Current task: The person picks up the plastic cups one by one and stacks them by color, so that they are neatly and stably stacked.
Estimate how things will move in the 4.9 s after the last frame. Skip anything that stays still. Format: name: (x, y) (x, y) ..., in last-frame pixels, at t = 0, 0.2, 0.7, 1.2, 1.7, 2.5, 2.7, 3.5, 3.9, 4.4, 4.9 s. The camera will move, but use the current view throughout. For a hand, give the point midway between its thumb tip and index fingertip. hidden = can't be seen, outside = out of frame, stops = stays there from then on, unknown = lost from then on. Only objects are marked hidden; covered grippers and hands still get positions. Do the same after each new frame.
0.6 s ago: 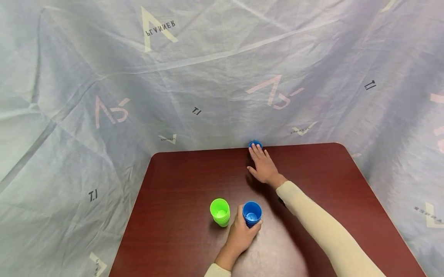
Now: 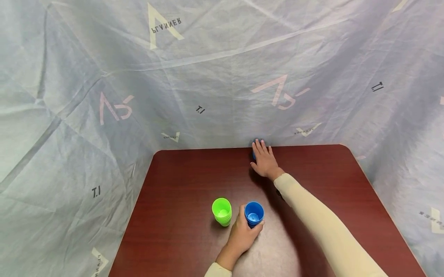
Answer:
blue plastic cup: (257, 152) (257, 152) (257, 151) (256, 153) (256, 162) (252, 175) (252, 180) (254, 193) (255, 199) (253, 209) (253, 215)
right hand: (253, 153) (252, 152) (254, 152) (255, 156) (255, 158) (251, 163) (249, 168) (246, 179) (248, 188) (245, 208) (244, 214)

